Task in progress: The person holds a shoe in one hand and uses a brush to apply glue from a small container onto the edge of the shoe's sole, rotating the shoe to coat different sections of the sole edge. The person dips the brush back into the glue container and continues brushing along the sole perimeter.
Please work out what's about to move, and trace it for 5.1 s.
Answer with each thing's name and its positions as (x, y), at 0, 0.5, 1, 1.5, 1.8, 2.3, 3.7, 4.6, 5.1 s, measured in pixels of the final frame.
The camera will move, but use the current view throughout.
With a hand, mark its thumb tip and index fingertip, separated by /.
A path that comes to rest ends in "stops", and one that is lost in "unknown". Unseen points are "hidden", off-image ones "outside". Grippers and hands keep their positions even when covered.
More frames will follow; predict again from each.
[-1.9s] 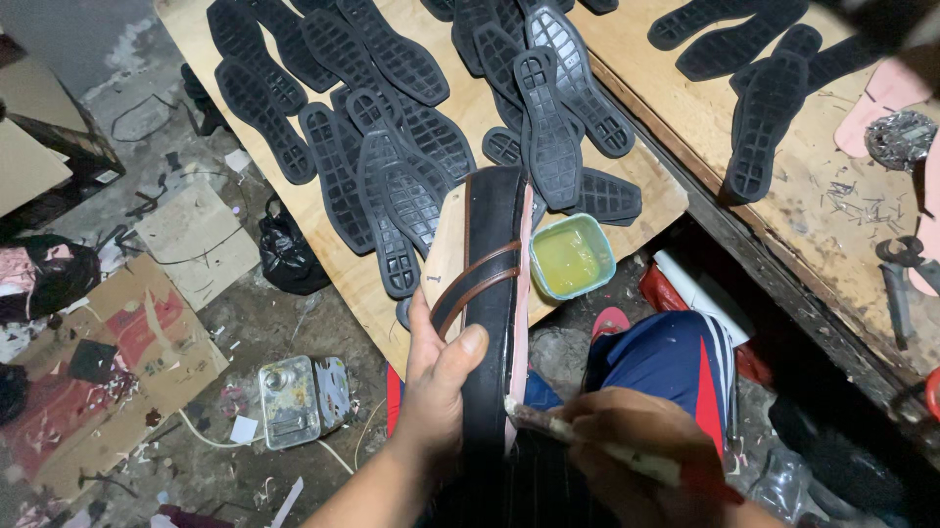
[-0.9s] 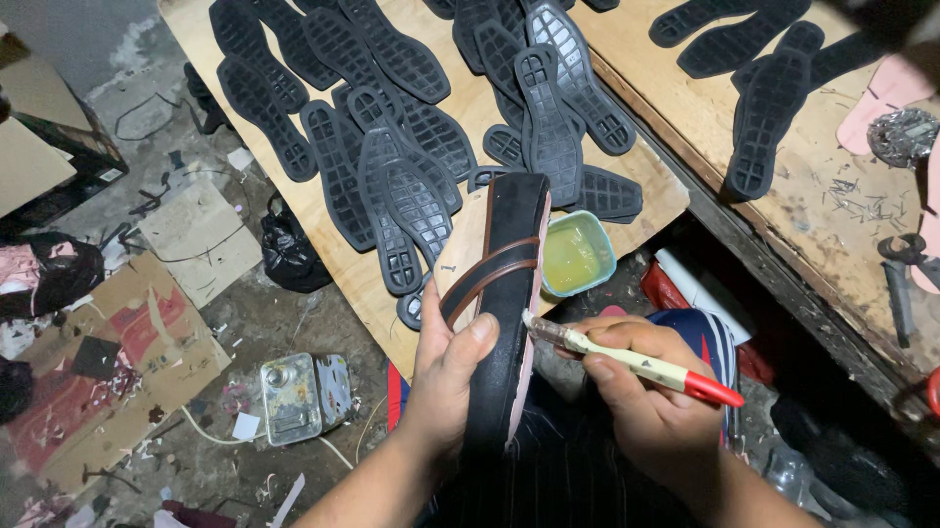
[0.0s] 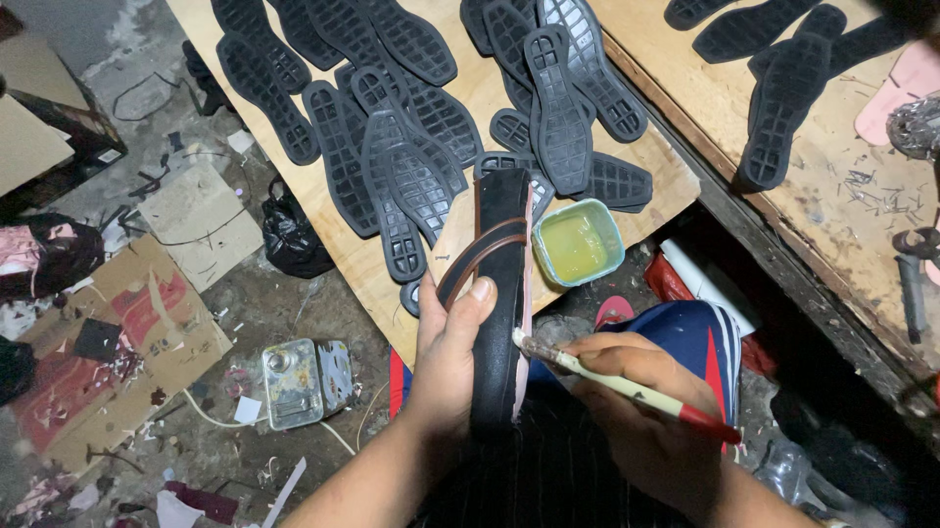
black shoe with brown-trimmed strap on a last: (496, 296) (499, 302) (512, 306) (504, 345) (485, 346) (422, 342) (491, 300) (499, 304) (499, 308)
cream brush with red tip: (627, 387) (638, 396) (645, 344) (689, 236) (681, 243) (599, 233) (659, 386) (657, 377) (658, 371)
left hand: (484, 283)/(475, 260) (481, 270)/(484, 248) (477, 301)/(491, 247) (477, 325)/(549, 329) (514, 423)/(490, 295) (464, 377)/(454, 323) (522, 341)/(476, 287) (518, 342)/(494, 290) (525, 344)/(491, 281)
right hand: (583, 388)/(592, 363) (598, 389)/(605, 367) (609, 350)/(611, 325) (693, 240)/(681, 204) (679, 248)/(663, 211) (581, 245)/(588, 232) (618, 387)/(629, 355) (621, 384)/(627, 358) (621, 376)/(631, 348)

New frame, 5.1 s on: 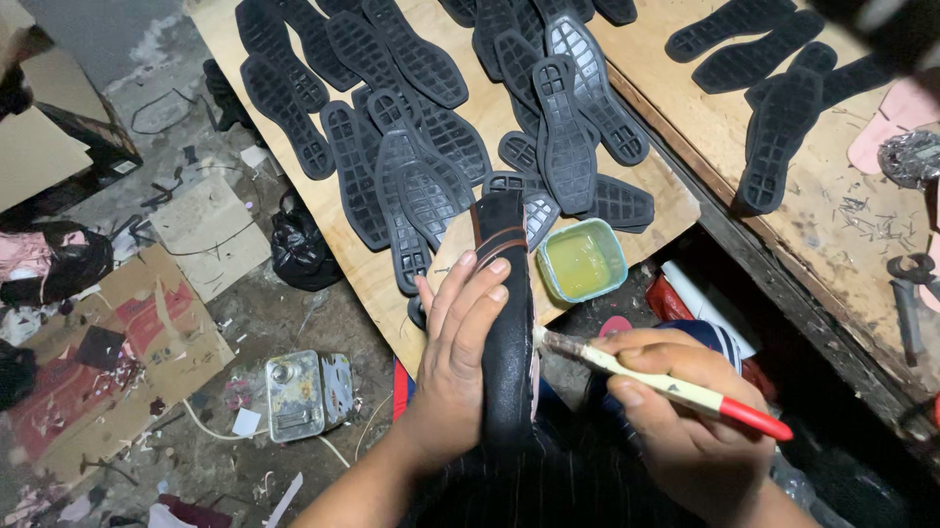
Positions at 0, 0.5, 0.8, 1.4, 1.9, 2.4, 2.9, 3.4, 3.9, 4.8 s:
cream brush with red tip: (661, 384) (651, 404) (660, 420) (652, 403) (646, 435) (643, 403) (642, 421) (636, 434) (635, 419) (637, 423)
left hand: (531, 357)/(500, 293) (517, 353)/(497, 280) (517, 350)/(494, 275) (517, 348)/(500, 275) (520, 349)/(491, 269) (526, 358)/(491, 273) (517, 352)/(487, 266) (520, 339)/(485, 261) (524, 355)/(490, 265) (529, 369)/(489, 258)
right hand: (624, 390)/(635, 362) (610, 407)/(624, 380) (618, 417)/(632, 392) (608, 403)/(623, 376) (606, 433)/(620, 408) (603, 401)/(615, 377) (606, 416)/(611, 395) (597, 430)/(601, 414) (597, 412)/(607, 394) (594, 416)/(605, 399)

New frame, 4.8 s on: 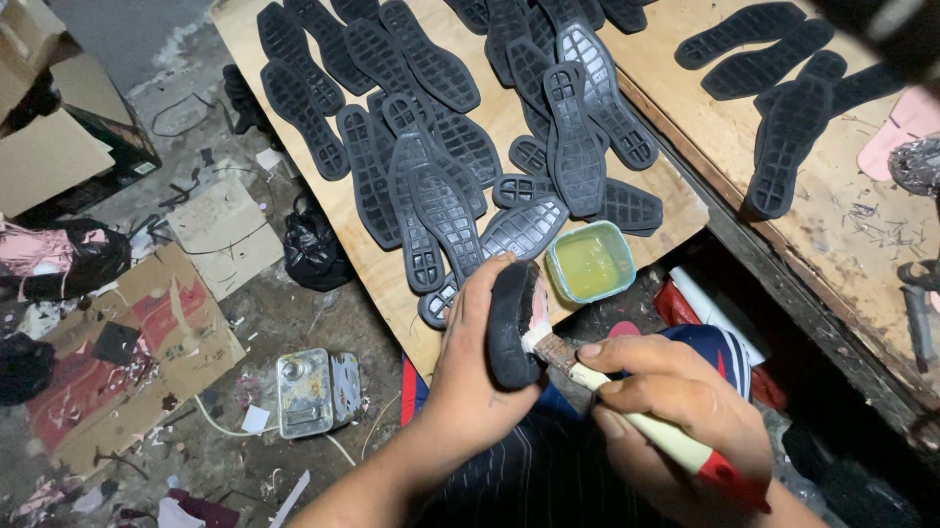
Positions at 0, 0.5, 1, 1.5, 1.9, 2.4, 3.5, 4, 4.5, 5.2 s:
black shoe with brown-trimmed strap on a last: (515, 323) (518, 326) (526, 338) (529, 341) (529, 339) (526, 336) (439, 325) (484, 323) (545, 339) (542, 331)
cream brush with red tip: (643, 419) (663, 424) (658, 401) (670, 407) (668, 414) (660, 429) (610, 254) (657, 287) (705, 350) (711, 333)
left hand: (537, 367)/(499, 257) (553, 370)/(528, 285) (555, 382)/(534, 285) (552, 388)/(535, 289) (563, 389)/(542, 299) (577, 384)/(540, 305) (403, 315)/(420, 257) (486, 352)/(474, 261) (560, 401)/(550, 250) (554, 401)/(539, 253)
right hand: (601, 413)/(613, 394) (616, 413)/(636, 394) (617, 397)/(632, 369) (625, 401)/(642, 373) (621, 408)/(639, 381) (611, 410)/(628, 397) (592, 264)/(600, 253) (639, 286)/(630, 286) (656, 346)/(670, 320) (667, 333)/(678, 304)

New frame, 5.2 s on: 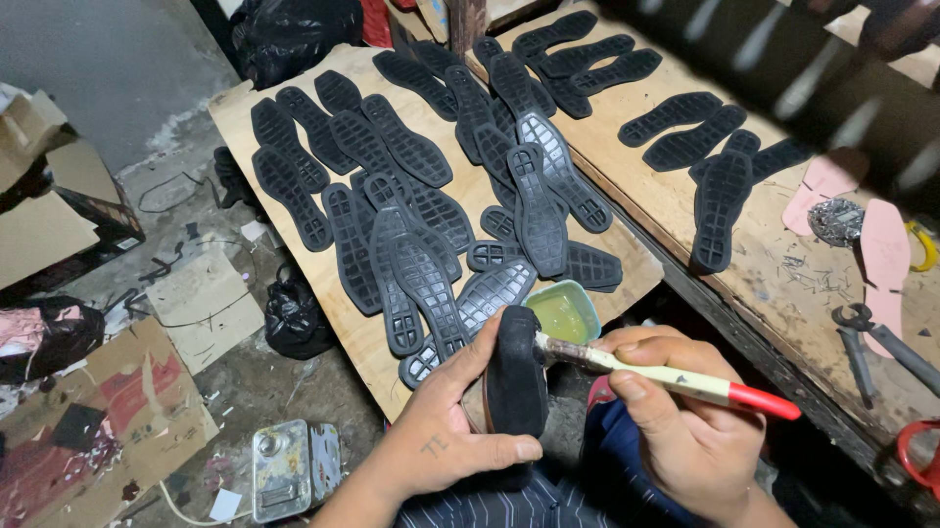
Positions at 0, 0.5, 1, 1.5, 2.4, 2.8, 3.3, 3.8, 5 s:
black shoe with brown-trimmed strap on a last: (515, 386) (513, 397) (511, 398) (513, 397) (513, 395) (513, 394) (505, 393) (449, 437) (517, 386)
cream brush with red tip: (664, 378) (645, 406) (646, 399) (633, 392) (641, 389) (627, 395) (629, 409) (573, 312) (652, 344)
left hand: (530, 455)/(510, 312) (532, 447)/(505, 310) (527, 438)/(506, 307) (528, 436)/(508, 307) (524, 423)/(521, 316) (522, 415)/(517, 312) (505, 402)/(500, 311) (379, 385)/(440, 374) (519, 385)/(521, 306)
right hand: (626, 381)/(633, 353) (603, 403)/(617, 373) (601, 399)/(614, 369) (592, 394)/(609, 361) (602, 389)/(613, 363) (590, 394)/(597, 369) (594, 417)/(596, 395) (559, 322)/(566, 310) (619, 341)/(619, 325)

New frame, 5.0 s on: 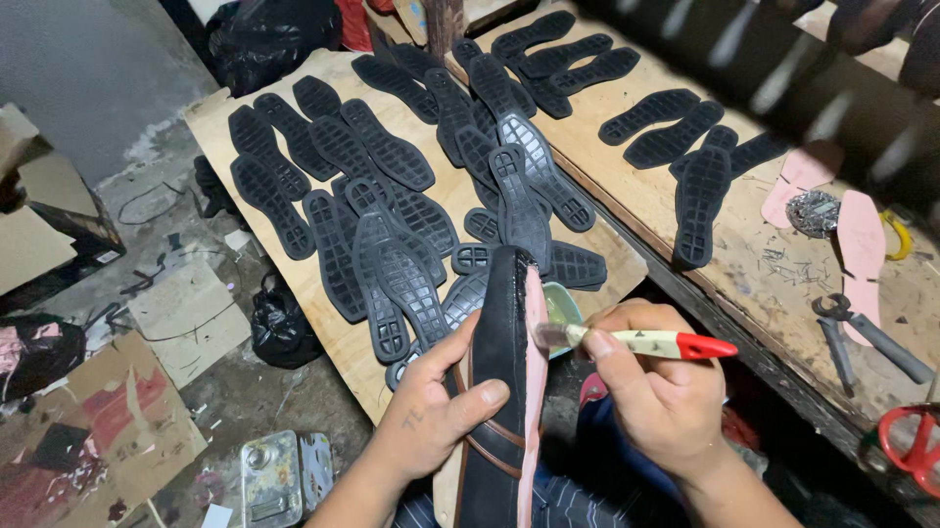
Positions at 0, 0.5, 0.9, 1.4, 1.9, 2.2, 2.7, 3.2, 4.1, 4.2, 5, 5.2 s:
black shoe with brown-trimmed strap on a last: (502, 389) (500, 390) (503, 394) (500, 393) (494, 392) (497, 394) (495, 398) (497, 400) (478, 397) (471, 399) (476, 409) (492, 405)
cream brush with red tip: (634, 342) (651, 323) (637, 326) (628, 346) (614, 378) (624, 364) (610, 377) (608, 374) (617, 338) (580, 314) (627, 331) (616, 348)
left hand: (503, 389)/(505, 309) (504, 408)/(497, 314) (509, 410)/(500, 316) (508, 402)/(497, 312) (498, 383)/(486, 307) (502, 383)/(499, 307) (497, 372)/(499, 309) (497, 369)/(500, 313) (446, 346)/(475, 324) (418, 377)/(456, 334) (446, 394)/(470, 347) (467, 406)/(484, 346)
right hand: (602, 341)/(602, 324) (618, 330)/(626, 306) (608, 336)/(611, 308) (598, 355)/(598, 329) (585, 388)/(583, 365) (595, 369)/(595, 345) (581, 386)/(580, 363) (583, 382)/(581, 360) (588, 351)/(586, 338) (569, 323)/(571, 310) (614, 340)/(608, 324) (590, 363)/(590, 341)

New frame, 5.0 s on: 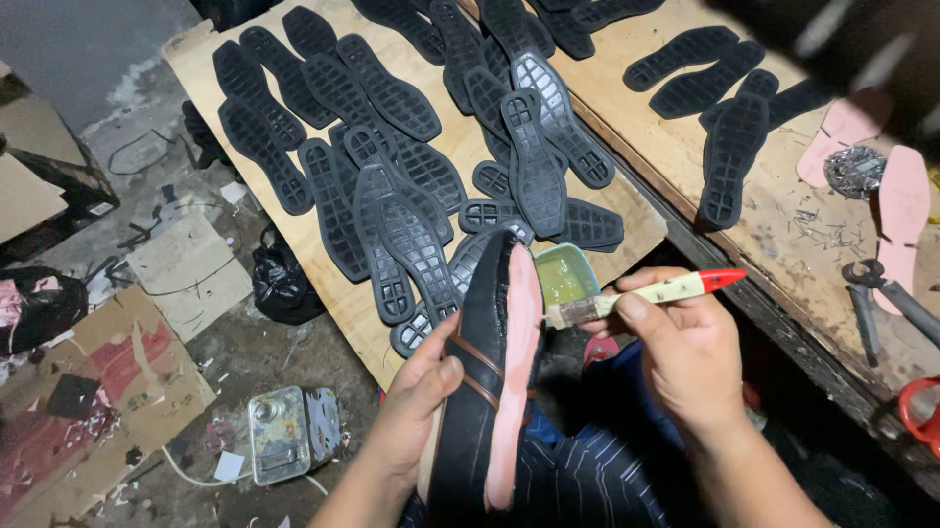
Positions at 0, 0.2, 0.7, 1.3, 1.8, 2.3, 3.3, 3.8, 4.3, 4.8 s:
black shoe with brown-trimmed strap on a last: (485, 374) (502, 371) (505, 373) (508, 375) (507, 369) (508, 371) (502, 363) (504, 360) (498, 349) (494, 345)
cream brush with red tip: (646, 296) (636, 316) (653, 351) (645, 368) (644, 387) (647, 377) (644, 409) (648, 409) (648, 405) (641, 434)
left hand: (454, 360)/(479, 310) (477, 374)/(494, 310) (493, 392)/(483, 312) (496, 388)/(484, 313) (490, 385)/(478, 307) (497, 390)/(483, 310) (491, 382)/(472, 302) (489, 387)/(474, 298) (493, 391)/(462, 295) (479, 371)/(460, 296)
right hand: (632, 306)/(626, 289) (607, 330)/(608, 307) (615, 354)/(615, 329) (609, 368)/(609, 345) (607, 387)/(606, 367) (608, 374)/(610, 353) (603, 410)/(606, 388) (605, 413)/(610, 390) (605, 405)/(608, 389) (593, 419)/(600, 402)

